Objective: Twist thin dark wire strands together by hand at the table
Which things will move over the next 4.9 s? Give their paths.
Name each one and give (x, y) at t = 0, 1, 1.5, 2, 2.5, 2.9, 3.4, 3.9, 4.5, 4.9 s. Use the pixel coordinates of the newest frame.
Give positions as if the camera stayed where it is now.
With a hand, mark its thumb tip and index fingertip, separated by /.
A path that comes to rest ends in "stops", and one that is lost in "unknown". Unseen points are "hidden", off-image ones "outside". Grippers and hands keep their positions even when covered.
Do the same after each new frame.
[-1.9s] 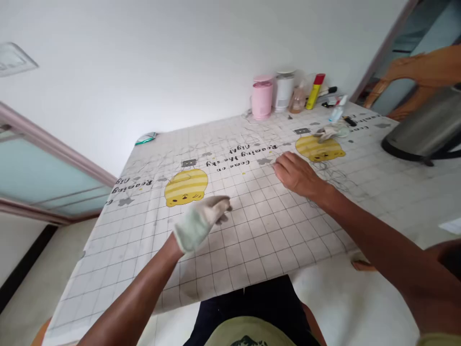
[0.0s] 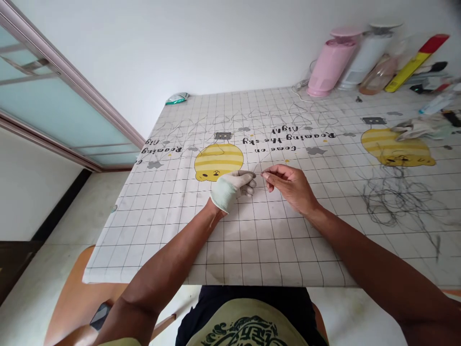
thin dark wire strand: (259, 176) (261, 186) (263, 186) (255, 181) (258, 178) (261, 181) (262, 185) (267, 192) (268, 194) (263, 186)
left hand: (255, 175)/(254, 176) (260, 187)/(259, 196) (263, 187)/(264, 190) (248, 175)/(254, 182) (252, 178)/(256, 181) (258, 183)/(261, 189) (257, 184)/(259, 198) (261, 187)/(265, 195) (261, 188)/(267, 196) (258, 183)/(264, 189)
right hand: (266, 175)/(263, 177) (264, 183)/(263, 183) (265, 184)/(262, 185) (263, 184)/(258, 180) (267, 179)/(262, 177) (267, 185)/(260, 178) (268, 183)/(261, 180) (267, 181)/(266, 183) (267, 188)/(264, 189) (269, 185)/(260, 178)

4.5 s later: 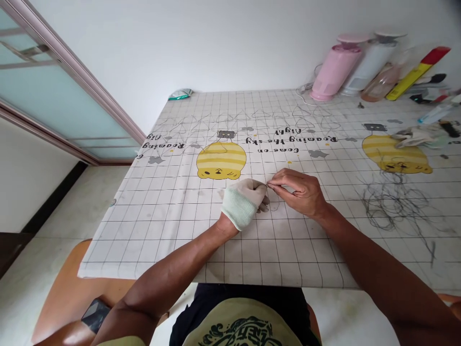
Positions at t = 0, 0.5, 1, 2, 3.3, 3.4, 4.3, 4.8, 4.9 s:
thin dark wire strand: (271, 194) (266, 186) (261, 177) (261, 179) (259, 191) (259, 191) (259, 196) (272, 174) (270, 175)
left hand: (264, 188)/(269, 196) (261, 183)/(267, 189) (253, 176)/(258, 180) (260, 175)/(254, 180) (256, 190)/(257, 193) (255, 189)/(257, 194) (256, 198)/(256, 205) (253, 182)/(254, 189) (253, 182)/(255, 189)
right hand: (271, 188)/(267, 189) (273, 185)/(264, 177) (271, 179)/(266, 177) (266, 190)/(260, 184) (269, 194)/(261, 199) (269, 193)/(262, 199) (267, 197)/(262, 202) (285, 169)/(278, 175) (283, 170)/(276, 176)

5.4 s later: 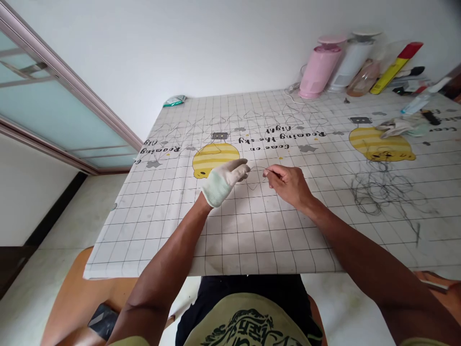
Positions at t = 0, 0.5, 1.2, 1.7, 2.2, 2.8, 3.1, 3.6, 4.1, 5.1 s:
thin dark wire strand: (259, 172) (255, 173) (260, 173) (259, 171) (264, 169) (260, 173) (254, 173) (256, 175) (254, 183) (263, 178)
left hand: (250, 167)/(250, 163) (247, 174)/(253, 173) unknown
right hand: (264, 171)/(268, 183) (260, 173)/(262, 180) (266, 172)/(270, 180) (265, 173)/(269, 181) (269, 166)/(274, 175) (266, 172)/(263, 165) (263, 177)/(254, 175) (260, 179)/(256, 181) (258, 187)/(254, 191) (265, 174)/(263, 178)

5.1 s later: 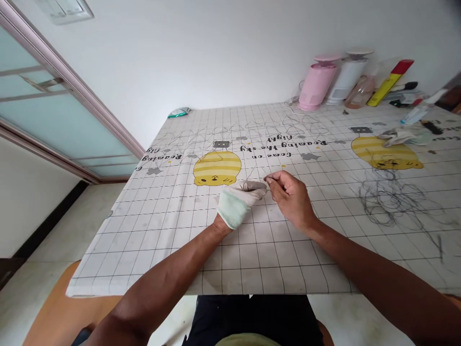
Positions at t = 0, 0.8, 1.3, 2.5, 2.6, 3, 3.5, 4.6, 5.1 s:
thin dark wire strand: (266, 185) (268, 177) (263, 177) (263, 178) (261, 185) (263, 177) (261, 177) (236, 147) hidden
left hand: (263, 190)/(267, 195) (258, 179)/(263, 184) (257, 178)/(260, 186) (255, 181)/(257, 183) (257, 183)/(258, 187) (253, 181)/(257, 181) (252, 181)/(257, 181) (267, 195)/(266, 206) (263, 195)/(264, 204)
right hand: (267, 179)/(266, 184) (276, 176)/(271, 175) (276, 177)/(270, 175) (273, 183)/(265, 180) (269, 190)/(261, 187) (274, 178)/(270, 182) (273, 178)/(269, 179) (240, 148)/(239, 152) (259, 143)/(258, 146)

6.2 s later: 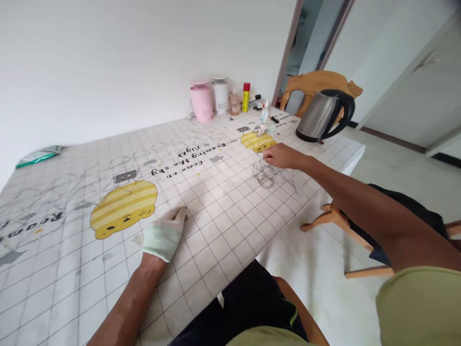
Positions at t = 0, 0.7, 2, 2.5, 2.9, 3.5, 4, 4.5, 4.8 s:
thin dark wire strand: (263, 163) (260, 197) (197, 220) (187, 202) (188, 205) (190, 208) (186, 213) (187, 214) (191, 212)
left hand: (184, 210)/(188, 212) (185, 211)/(189, 210) (189, 208)/(198, 209) (190, 210)/(198, 213) (191, 210)/(198, 218) (193, 212)/(200, 221) unknown
right hand: (267, 159)/(268, 164) (268, 208)/(260, 206) (207, 223)/(197, 225) (187, 193)/(183, 193) (190, 193)/(187, 197) (189, 208)/(190, 206) (188, 211)/(190, 208) (189, 212)/(190, 209) (190, 213)/(189, 212)

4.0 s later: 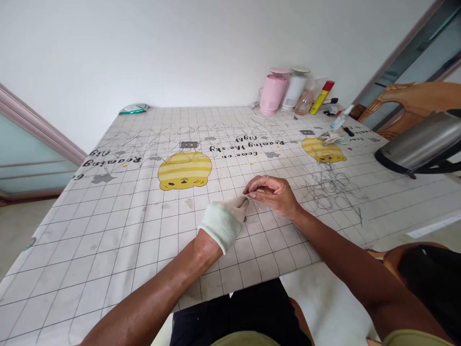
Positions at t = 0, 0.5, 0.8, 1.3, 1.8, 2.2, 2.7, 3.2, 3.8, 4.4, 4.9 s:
thin dark wire strand: (246, 197) (249, 198) (250, 198) (248, 200) (247, 196) (248, 194) (247, 191) (239, 179) (230, 177) (228, 192) (228, 197)
right hand: (250, 196)/(251, 194) (251, 197)/(253, 195) (252, 198)/(253, 198) (250, 200)/(251, 201) (256, 199)/(247, 195) (257, 197)/(248, 191) (256, 195)/(246, 188) (250, 178)/(244, 179) (244, 164)/(242, 160) (236, 193)/(231, 200) (238, 192)/(235, 199)

